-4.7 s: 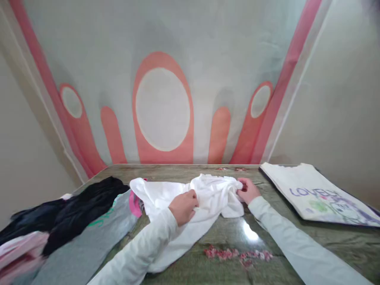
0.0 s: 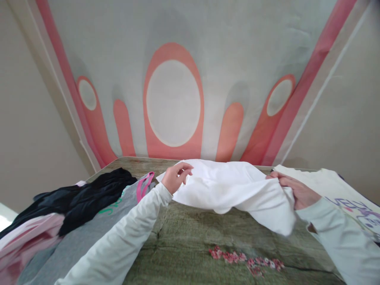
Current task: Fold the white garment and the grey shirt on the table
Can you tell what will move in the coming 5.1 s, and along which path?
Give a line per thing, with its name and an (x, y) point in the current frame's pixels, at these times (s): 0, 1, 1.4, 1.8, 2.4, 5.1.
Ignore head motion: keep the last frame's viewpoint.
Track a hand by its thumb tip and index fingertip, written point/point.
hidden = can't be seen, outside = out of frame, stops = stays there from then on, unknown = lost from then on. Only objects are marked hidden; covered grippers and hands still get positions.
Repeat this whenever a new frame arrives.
white t-shirt: (226, 188) (228, 187) (220, 225) (220, 225) (217, 224) (215, 213)
left hand: (190, 171)/(192, 169) (176, 185)/(185, 184) (178, 186)/(180, 185) (186, 191)/(188, 188) (169, 213)/(165, 192) (182, 177)/(183, 169)
right hand: (275, 183)/(275, 179) (286, 180)/(284, 177) (295, 216)/(272, 209) (256, 250)/(241, 236) outside unknown

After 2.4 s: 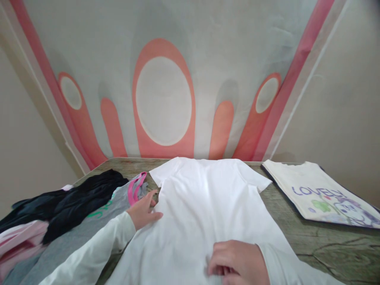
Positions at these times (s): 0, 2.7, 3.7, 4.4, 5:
white t-shirt: (207, 220) (208, 210) (214, 214) (213, 215) (209, 213)
left hand: (162, 212)/(157, 192) (175, 176)/(176, 169) (215, 180)/(212, 170) (220, 197)/(221, 185) (254, 205)/(248, 190)

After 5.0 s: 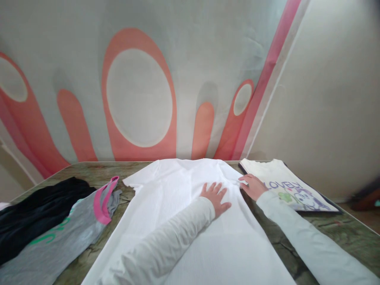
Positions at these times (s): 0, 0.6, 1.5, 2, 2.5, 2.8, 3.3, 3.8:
white t-shirt: (190, 218) (192, 219) (195, 229) (198, 236) (189, 237) (187, 236) stops
left hand: (232, 204)/(227, 189) (231, 200)/(228, 186) (228, 192)/(225, 181) (220, 211)/(224, 195) outside outside outside outside
right hand: (242, 183)/(238, 179) (245, 182)/(241, 181) (265, 239)/(257, 219) outside/(287, 273) (315, 270)/(276, 231) (274, 242)/(260, 215) (244, 232)/(236, 224) (248, 225)/(240, 221)

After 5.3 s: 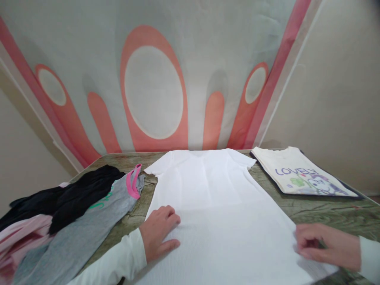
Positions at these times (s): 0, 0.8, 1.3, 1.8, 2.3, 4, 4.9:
white t-shirt: (217, 212) (210, 205) (206, 204) (209, 201) (204, 199) (195, 203) (197, 206)
left hand: (180, 242)/(179, 227) (176, 186)/(176, 176) (175, 187)/(175, 176) (224, 182)/(223, 173) (224, 166)/(223, 163) (207, 158)/(206, 154) (207, 163)/(207, 156)
right hand: (299, 253)/(305, 258) (254, 188)/(246, 184) (257, 179)/(254, 182) (248, 165)/(248, 160) (240, 156)/(245, 158) (228, 269)/(223, 257) (224, 281)/(228, 275)

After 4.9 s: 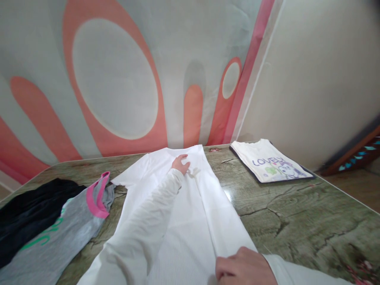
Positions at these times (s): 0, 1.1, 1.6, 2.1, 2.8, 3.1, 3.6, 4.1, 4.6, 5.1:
white t-shirt: (181, 212) (182, 210) (186, 213) (182, 209) (176, 195) (176, 195) (175, 194) (173, 193) (174, 195) (172, 198)
left hand: (189, 163)/(188, 156) (189, 165)/(189, 156) (213, 181)/(211, 171) (207, 182)/(204, 170) (195, 166)/(192, 161) (198, 171)/(192, 163) (198, 171)/(193, 163) (198, 171)/(193, 163) (199, 171)/(200, 166) (199, 170)/(201, 169)
right hand: outside outside (230, 229)/(221, 198) (233, 240)/(222, 208) (210, 149)/(204, 144) (205, 148)/(197, 142) (203, 146)/(198, 146) (200, 145)/(199, 142) (192, 159)/(192, 152) (205, 168)/(200, 160)

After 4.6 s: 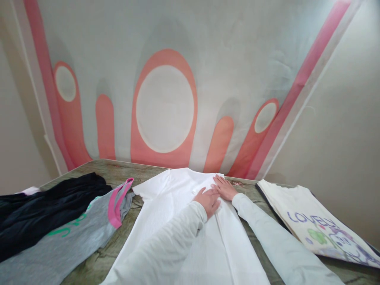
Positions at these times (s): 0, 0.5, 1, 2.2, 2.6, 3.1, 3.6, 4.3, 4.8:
white t-shirt: (189, 224) (187, 227) (191, 233) (193, 240) (197, 241) (199, 243) (201, 245) (195, 248) (197, 251)
left hand: (221, 203)/(222, 197) (221, 202)/(222, 202) (220, 202)/(221, 200) (227, 216)/(222, 235) (230, 213)/(234, 221) (231, 202)/(239, 205) (242, 225)/(254, 232) outside outside
right hand: (213, 185)/(213, 178) (227, 201)/(223, 191) (237, 238)/(232, 213) (246, 283)/outside (252, 284)/outside outside (266, 252)/(264, 268) (224, 199)/(220, 190) unknown

